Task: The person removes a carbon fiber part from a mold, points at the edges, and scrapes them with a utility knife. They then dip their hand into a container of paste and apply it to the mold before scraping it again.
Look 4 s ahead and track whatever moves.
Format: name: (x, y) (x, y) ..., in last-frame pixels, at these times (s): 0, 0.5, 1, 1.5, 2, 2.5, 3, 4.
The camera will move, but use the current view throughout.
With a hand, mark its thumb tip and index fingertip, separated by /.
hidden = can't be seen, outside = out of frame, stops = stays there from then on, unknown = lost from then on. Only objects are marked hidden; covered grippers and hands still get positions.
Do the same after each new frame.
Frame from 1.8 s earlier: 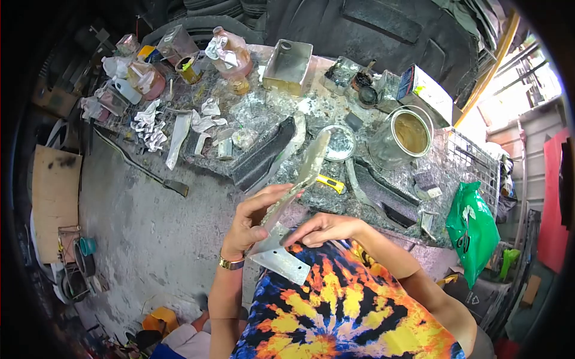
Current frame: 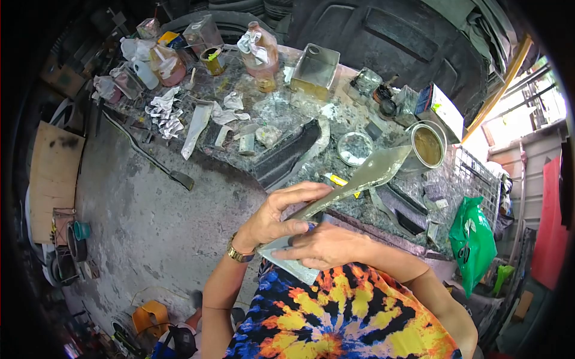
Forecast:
bent gray metal bracket mold: hidden (327, 200) (328, 199) (323, 199) (328, 198) (282, 188) (229, 192) (240, 99)
right hand: (306, 256)/(281, 252) (320, 246)/(291, 244) (321, 245)/(292, 241) (322, 248)/(295, 243) (327, 251)/(299, 247) (353, 207)/(339, 192) (358, 225)/(352, 210) (324, 322)/(326, 318)

